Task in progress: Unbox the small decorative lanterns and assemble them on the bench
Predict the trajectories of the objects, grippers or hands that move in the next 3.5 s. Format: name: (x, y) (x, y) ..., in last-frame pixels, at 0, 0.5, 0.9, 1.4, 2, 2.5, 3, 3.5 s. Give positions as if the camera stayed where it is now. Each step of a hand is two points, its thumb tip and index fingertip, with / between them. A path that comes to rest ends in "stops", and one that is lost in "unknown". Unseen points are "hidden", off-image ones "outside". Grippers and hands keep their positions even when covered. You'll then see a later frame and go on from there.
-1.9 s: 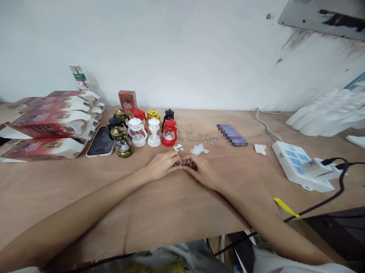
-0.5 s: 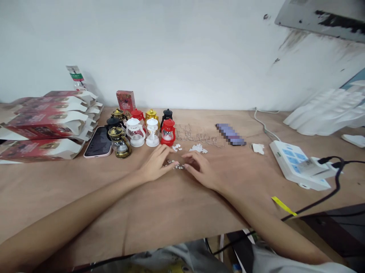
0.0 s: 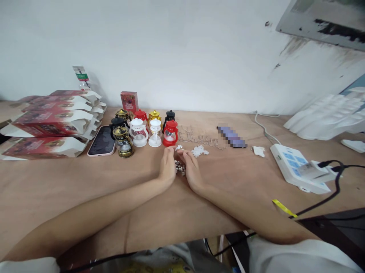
left hand: (170, 150)/(176, 148) (170, 147)/(177, 148) (182, 137)/(192, 151) (187, 147)/(194, 147) (183, 146)/(190, 150) (171, 149)/(181, 147) (176, 147)/(186, 147) (187, 137)/(198, 148)
right hand: (184, 153)/(177, 153) (180, 155)/(175, 156) (163, 190)/(168, 158) (169, 175)/(171, 150) (173, 168)/(176, 146) (196, 150)/(189, 151) (185, 158)/(184, 152) (176, 178)/(183, 147)

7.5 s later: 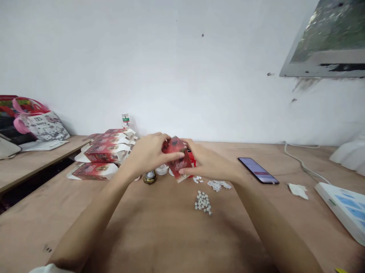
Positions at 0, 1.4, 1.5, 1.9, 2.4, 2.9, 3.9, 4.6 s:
red cardboard lantern box: (178, 159) (180, 185) (181, 187) (181, 189) (180, 183) (180, 182) (177, 184) (178, 186)
shiny gold lantern: hidden hidden hidden (181, 179) (183, 171) (183, 171) (183, 171) (177, 176)
left hand: (182, 152)/(170, 146) (180, 184)/(179, 168) (181, 184)/(181, 169) (182, 193)/(184, 170) (180, 145)/(176, 149) (177, 158)/(182, 157) (169, 173)/(173, 160) (173, 176)/(175, 151)
right hand: (183, 168)/(177, 142) (190, 178)/(183, 167) (190, 178)/(184, 168) (192, 172)/(190, 166) (189, 161)/(192, 165) (187, 168)/(185, 171) (186, 164)/(196, 174) (180, 171)/(178, 172)

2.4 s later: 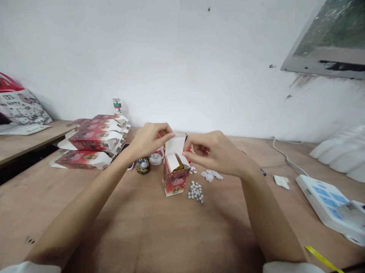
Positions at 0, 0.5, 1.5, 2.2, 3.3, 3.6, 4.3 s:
red cardboard lantern box: (175, 174) (174, 173) (172, 175) (172, 177) (170, 169) (162, 150) (146, 106)
shiny gold lantern: (179, 162) (179, 162) (179, 162) (172, 167) (191, 132) (211, 139) (179, 174)
left hand: (176, 135)/(172, 139) (173, 149)/(177, 148) (164, 164)/(168, 150) (168, 167)/(170, 142) (172, 136)/(168, 146) (160, 128)/(156, 116) (122, 111)/(117, 95)
right hand: (186, 152)/(188, 156) (182, 159)/(180, 162) (182, 154)/(191, 166) (175, 162)/(172, 163) (215, 111)/(208, 115) (230, 113)/(234, 118) (182, 159)/(182, 162)

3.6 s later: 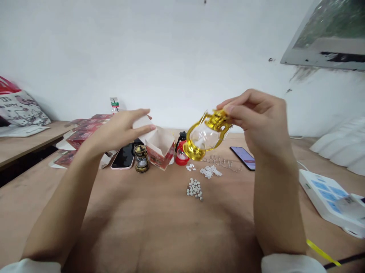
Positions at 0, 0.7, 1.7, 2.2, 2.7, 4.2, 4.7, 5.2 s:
red cardboard lantern box: (159, 149) (142, 104) (156, 118) (163, 117) (160, 127) (72, 134) (78, 143) (84, 150)
shiny gold lantern: (206, 136) (177, 172) (178, 173) (178, 173) (178, 173) (178, 173) (178, 173) (173, 160)
left hand: (156, 126)/(152, 115) (118, 110)/(112, 94) (134, 114)/(136, 106) (157, 130)/(162, 104) (155, 137)/(162, 119) (70, 145)/(69, 131) unknown
right hand: (225, 109)/(229, 114) (180, 156)/(179, 160) (175, 134)/(183, 118) (175, 136)/(178, 123) (168, 140)/(174, 127) (186, 149)/(181, 146) unknown

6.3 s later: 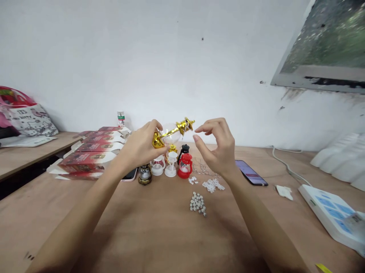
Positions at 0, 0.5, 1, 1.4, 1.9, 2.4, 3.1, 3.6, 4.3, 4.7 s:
shiny gold lantern: (172, 133) (170, 140) (173, 144) (181, 163) (181, 148) (178, 148) (160, 138) (152, 130) (130, 110) (168, 139)
thin wire lantern handle: hidden (187, 141) (195, 147) (202, 152) (193, 134) (197, 140) (204, 150) hidden hidden hidden
small white battery cover: hidden hidden hidden hidden hidden hidden hidden hidden (126, 104) (170, 139)
left hand: (167, 145)/(161, 133) (165, 152)/(159, 140) (169, 154)/(162, 139) (170, 170)/(175, 154) (176, 157)/(168, 144) (172, 159)/(166, 144) (160, 146)/(148, 136) (152, 140)/(138, 122) (144, 116)/(126, 94) (171, 144)/(167, 128)
right hand: (197, 136)/(194, 135) (182, 165)/(182, 165) (187, 162)/(192, 168) (194, 134)/(197, 152) (185, 157)/(182, 129) (181, 164)/(186, 135) (199, 151)/(207, 150) (220, 150)/(221, 151) (207, 157)/(208, 158) (195, 136)/(195, 136)

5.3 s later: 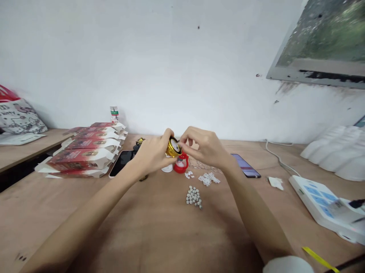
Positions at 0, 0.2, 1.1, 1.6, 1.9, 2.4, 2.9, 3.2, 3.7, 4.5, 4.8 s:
shiny gold lantern: (172, 148) (169, 154) (171, 149) (172, 151) (172, 152) (173, 149) (168, 145) (173, 151) (180, 189) (182, 192) (183, 191)
small white battery cover: (175, 145) (175, 145) (173, 147) (175, 150) (176, 153) (178, 145) hidden hidden hidden hidden hidden
left hand: (174, 154)/(173, 141) (171, 161)/(171, 149) (173, 154)/(173, 142) (175, 153)/(173, 143) (178, 155)/(173, 146) (177, 155)/(172, 145) (171, 152)/(170, 139) (178, 157)/(174, 147) (184, 188)/(186, 183) stops
right hand: (182, 144)/(182, 149) (197, 143)/(197, 146) (181, 146)/(179, 148) (179, 146)/(177, 149) (176, 149)/(178, 150) (181, 142)/(183, 146) (207, 170)/(208, 169) (210, 171)/(208, 169) (191, 189)/(188, 189) (188, 193)/(185, 195) (189, 191)/(187, 193)

